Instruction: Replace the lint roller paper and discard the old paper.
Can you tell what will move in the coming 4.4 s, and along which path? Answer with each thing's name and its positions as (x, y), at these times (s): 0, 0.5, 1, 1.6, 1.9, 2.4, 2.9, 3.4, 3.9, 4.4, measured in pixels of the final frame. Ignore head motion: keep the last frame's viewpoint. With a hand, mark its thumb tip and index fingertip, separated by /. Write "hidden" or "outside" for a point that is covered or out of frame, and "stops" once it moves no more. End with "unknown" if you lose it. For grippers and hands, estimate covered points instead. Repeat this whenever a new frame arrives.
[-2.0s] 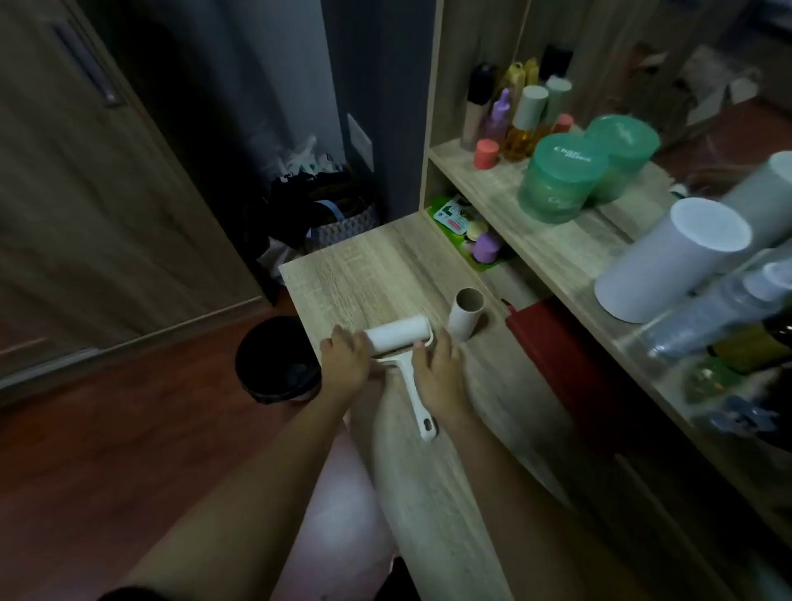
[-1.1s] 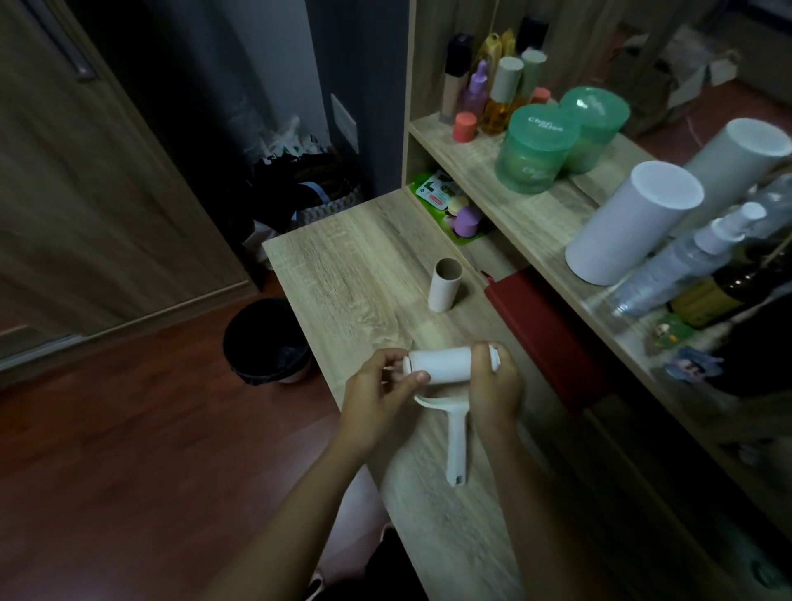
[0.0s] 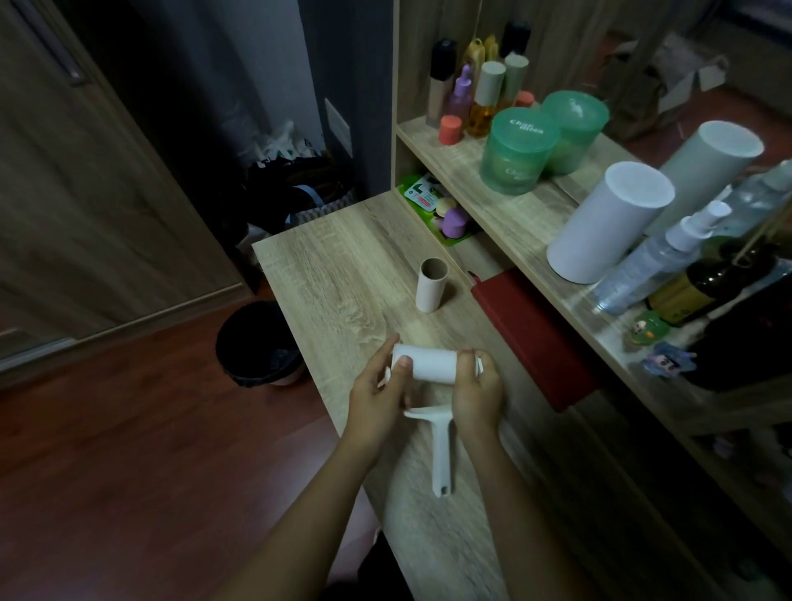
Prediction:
white lint roller handle: (441, 419) (440, 406) (459, 433) (456, 442) stops
used white lint paper roll: (433, 364) (420, 357) (393, 358) (406, 356) (411, 351) (381, 360) (415, 342) (453, 327) (419, 312) (249, 284)
left hand: (407, 358)/(398, 331) (396, 356)/(382, 339) (374, 359)/(364, 356) (386, 358)/(374, 347) (387, 348)/(375, 333) (358, 357)/(344, 345) (385, 335)/(384, 322) (406, 369)/(392, 348) (370, 359)/(357, 330) (148, 293)/(143, 286)
right hand: (465, 349)/(455, 353) (466, 350)/(452, 337) (475, 375)/(464, 366) (475, 359)/(475, 339) (451, 343)/(446, 328) (447, 353)/(442, 342) (438, 320)/(434, 316) (471, 318)/(472, 321) (419, 300)/(422, 301) (207, 269)/(220, 271)

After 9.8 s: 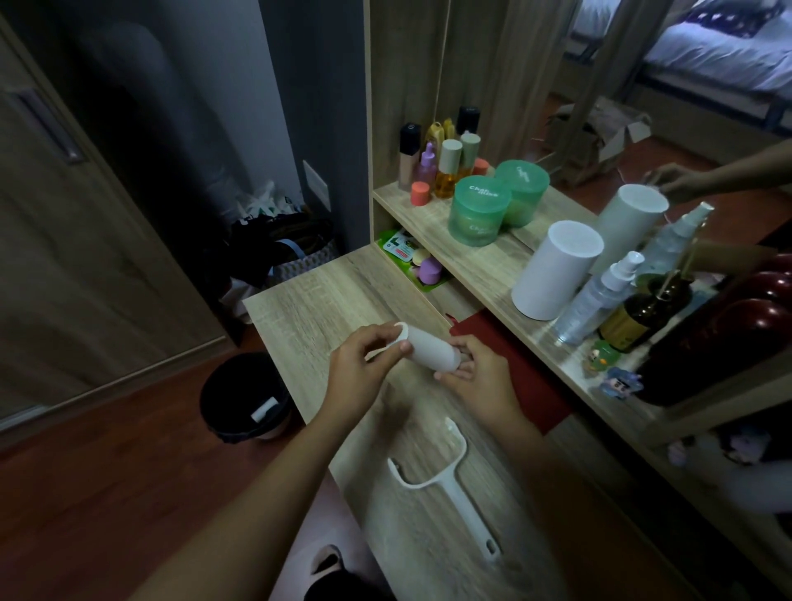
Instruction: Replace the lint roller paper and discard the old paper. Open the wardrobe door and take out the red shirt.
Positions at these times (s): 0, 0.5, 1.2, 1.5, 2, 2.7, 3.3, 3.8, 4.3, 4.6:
white lint roller handle: (447, 480) (447, 480) (441, 464) (454, 400) (437, 392) (419, 378) (412, 383) (420, 386) (437, 379) (440, 372)
new white lint paper roll: (428, 349) (393, 333) (391, 352) (383, 359) (389, 372) (383, 350) (385, 342) (402, 341) (422, 331) (406, 338)
round white end cap: hidden (428, 340) (414, 351) (401, 387) (393, 415) hidden hidden hidden hidden (374, 368)
left hand: (404, 346)/(401, 331) (376, 322)/(363, 322) (368, 343)/(371, 346) (375, 342)/(373, 331) (406, 363)/(396, 334) (406, 376)/(389, 332) (402, 357)/(380, 317) (404, 355)/(390, 303) (415, 381)/(418, 345) (354, 331)/(329, 295)
right hand: (438, 380)/(445, 346) (417, 366)/(436, 316) (449, 439)/(446, 462) (451, 374)/(458, 397) (431, 365)/(449, 389) (420, 354)/(428, 376) (404, 402)/(412, 394) (414, 398)/(418, 398) (431, 392)/(438, 400) (434, 382)/(442, 394)

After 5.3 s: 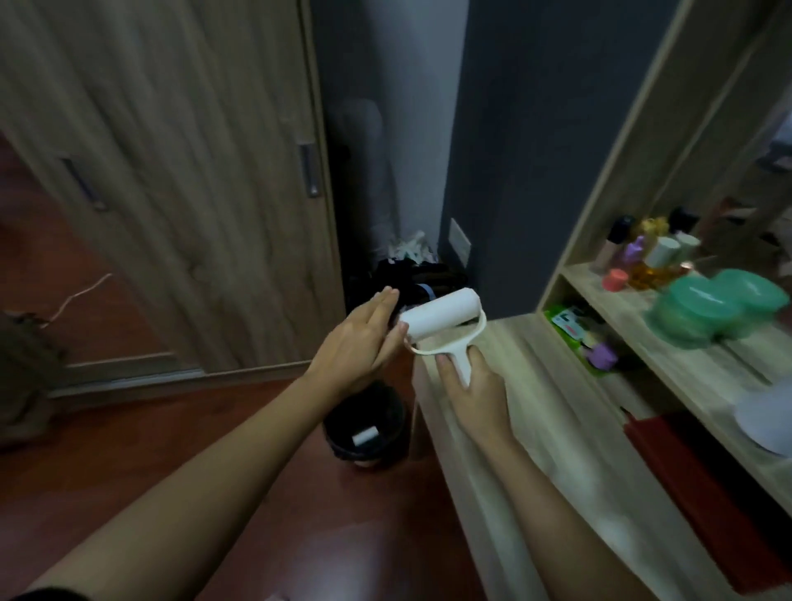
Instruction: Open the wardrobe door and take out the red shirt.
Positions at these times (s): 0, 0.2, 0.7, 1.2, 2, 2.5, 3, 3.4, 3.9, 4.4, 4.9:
white lint roller handle: (458, 351) (376, 310) (291, 227) (331, 170) (315, 142) (236, 127) (166, 124) (146, 122) (176, 104) (204, 82) (128, 44)
new white lint paper roll: (441, 315) (362, 277) (282, 200) (326, 148) (311, 123) (230, 105) (157, 102) (136, 100) (168, 81) (194, 60) (106, 19)
round white end cap: (405, 327) (327, 287) (254, 207) (304, 154) (290, 127) (209, 110) (135, 107) (116, 106) (149, 86) (174, 64) (83, 20)
wooden sliding wardrobe door: (198, 180) (198, 180) (198, 180) (198, 180) (198, 95) (76, 80) outside outside outside stops
red polo shirt: hidden hidden hidden hidden hidden hidden (132, 63) (132, 63) (132, 63) (125, 50) (87, 65)
left hand: (395, 320)/(384, 282) (302, 280)/(298, 252) (222, 230)/(220, 217) (285, 182)/(292, 184) (282, 191)/(287, 187) (196, 184)/(189, 191) (99, 186)/(86, 192) (70, 185)/(77, 185) (98, 68)/(110, 66) (130, 60)/(124, 69) outside
right hand: (434, 350)/(440, 358) (352, 309)/(363, 311) (278, 230)/(285, 241) (321, 170)/(325, 176) (303, 144)/(306, 152) (225, 128)/(230, 138) (155, 126)/(159, 133) (136, 123)/(142, 131) (167, 106)/(171, 114) (192, 82)/(197, 92) (124, 49)/(123, 56)

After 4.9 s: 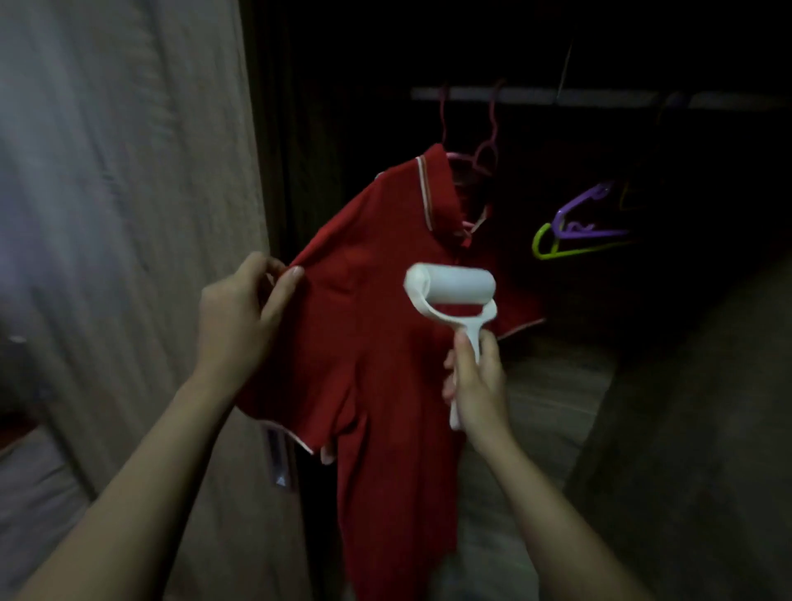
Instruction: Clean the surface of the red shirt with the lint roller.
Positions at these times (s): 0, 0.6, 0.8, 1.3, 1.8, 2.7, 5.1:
white lint roller handle: (471, 326) (335, 390) (387, 274) (360, 397) (361, 491) (379, 434) (406, 389)
new white lint paper roll: (453, 284) (307, 360) (366, 237) (341, 369) (344, 471) (363, 410) (391, 364)
round white end cap: (417, 281) (274, 371) (337, 233) (319, 376) (325, 474) (347, 418) (379, 364)
red polo shirt: (390, 353) (385, 326) (361, 321) (365, 308) (367, 308) (367, 302) (372, 301)
left hand: (294, 266)/(283, 278) (267, 249)/(252, 274) (264, 250)/(251, 277) (269, 254)/(253, 279) stops
right hand: (460, 331)/(453, 344) (327, 400)/(324, 417) (378, 279)/(371, 299) (361, 383)/(356, 401) (389, 438)/(384, 446) (381, 420)/(379, 435) (411, 367)/(401, 374)

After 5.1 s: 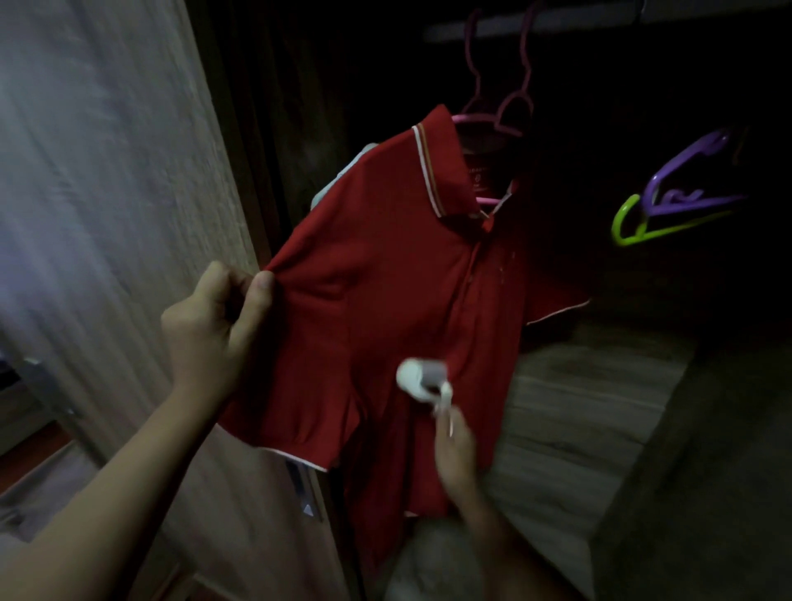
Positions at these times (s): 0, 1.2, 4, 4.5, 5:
white lint roller handle: (443, 404) (346, 432) (441, 406) (446, 360) (455, 296)
new white lint paper roll: (424, 375) (314, 392) (425, 378) (428, 327) (432, 254)
round white end cap: (410, 375) (280, 405) (416, 374) (415, 324) (413, 251)
red polo shirt: (396, 316) (388, 333) (399, 314) (394, 319) (390, 323)
right hand: (448, 378)/(436, 386) (337, 445)/(339, 410) (471, 374)/(455, 388) unknown

